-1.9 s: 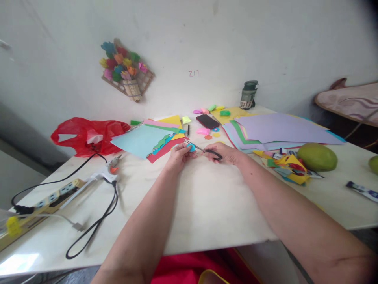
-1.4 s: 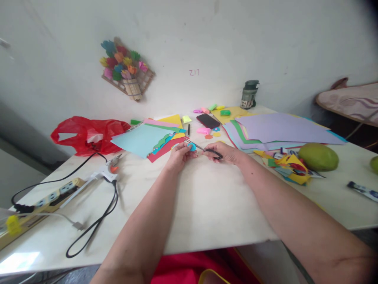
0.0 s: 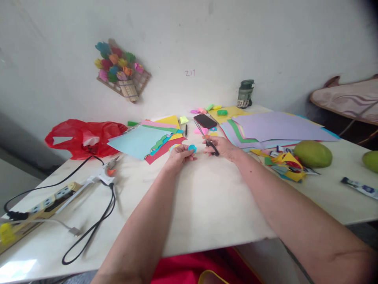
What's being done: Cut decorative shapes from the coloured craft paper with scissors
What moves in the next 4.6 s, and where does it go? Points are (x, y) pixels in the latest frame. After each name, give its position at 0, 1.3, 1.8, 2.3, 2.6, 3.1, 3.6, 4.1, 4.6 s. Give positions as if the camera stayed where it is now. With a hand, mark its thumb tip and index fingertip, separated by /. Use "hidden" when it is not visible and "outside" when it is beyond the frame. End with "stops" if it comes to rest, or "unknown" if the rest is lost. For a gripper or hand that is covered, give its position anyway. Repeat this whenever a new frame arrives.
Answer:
black-handled scissors: (207, 141) (204, 140) (203, 141) (205, 145) (206, 149) stops
right hand: (204, 151)/(203, 144) (201, 151)/(201, 141) (201, 151)/(200, 142) (201, 150)/(205, 151) (203, 155)/(205, 156) stops

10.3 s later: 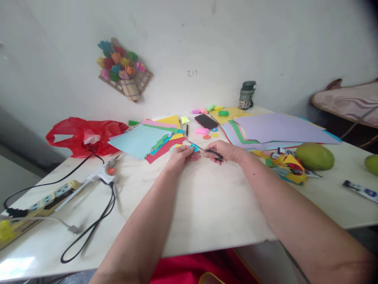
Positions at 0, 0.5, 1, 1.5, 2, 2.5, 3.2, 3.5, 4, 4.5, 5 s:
black-handled scissors: (206, 151) (209, 142) (205, 144) (208, 140) (206, 141) (208, 147) (207, 151) stops
small blue paper circle: (194, 148) (196, 148) (200, 154) (198, 150) (197, 148) (193, 144) stops
left hand: (195, 149)/(195, 151) (198, 152)/(193, 152) (203, 156)/(199, 157) (200, 153)/(196, 152) (200, 150)/(195, 152) (194, 146)/(191, 148) stops
right hand: (201, 156)/(207, 157) (205, 152)/(207, 145) (204, 153)/(201, 145) (204, 149)/(204, 142) (204, 150)/(203, 142) (206, 152)/(211, 154) (204, 155)/(210, 157) (203, 156)/(208, 158) stops

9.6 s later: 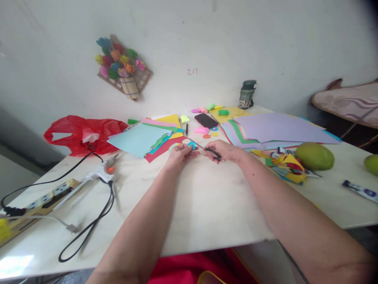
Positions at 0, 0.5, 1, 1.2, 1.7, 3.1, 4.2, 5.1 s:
black-handled scissors: (205, 149) (211, 137) (205, 142) (206, 141) (206, 142) (204, 151) stops
small blue paper circle: (193, 146) (198, 150) (199, 152) (198, 149) (193, 144) (189, 145) stops
left hand: (195, 146)/(194, 148) (200, 151)/(196, 154) (202, 154)/(199, 156) (200, 151)/(196, 152) (195, 146)/(192, 149) (191, 145)/(190, 147) stops
right hand: (200, 154)/(206, 155) (205, 146)/(208, 140) (204, 152)/(202, 144) (204, 151)/(202, 143) (202, 152)/(203, 147) (200, 157)/(206, 159) stops

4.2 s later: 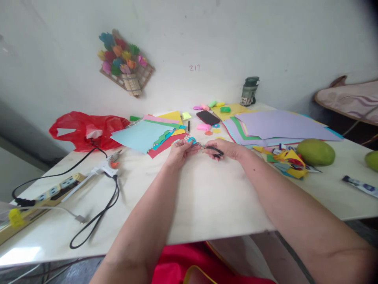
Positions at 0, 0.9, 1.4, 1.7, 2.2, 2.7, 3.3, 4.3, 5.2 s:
black-handled scissors: (207, 147) (206, 146) (205, 146) (205, 146) (205, 146) (205, 145) (205, 145) (204, 145) (211, 134)
small blue paper circle: (192, 140) (192, 140) (191, 140) (191, 140) (191, 139) (191, 139) (191, 139) (192, 140) (200, 147)
left hand: (193, 142)/(191, 144) (193, 142)/(191, 143) (192, 142)/(192, 143) (193, 142)/(192, 143) (193, 142)/(191, 143) (193, 142)/(191, 143) (193, 142)/(191, 144) (194, 142)/(190, 145) (200, 151)/(197, 150)
right hand: (203, 152)/(208, 154) (203, 152)/(208, 154) (203, 152)/(207, 153) (204, 152)/(206, 152) (203, 152)/(207, 153) (203, 150)/(208, 152) (202, 151)/(207, 152) (200, 149)/(207, 152) (206, 142)/(206, 136)

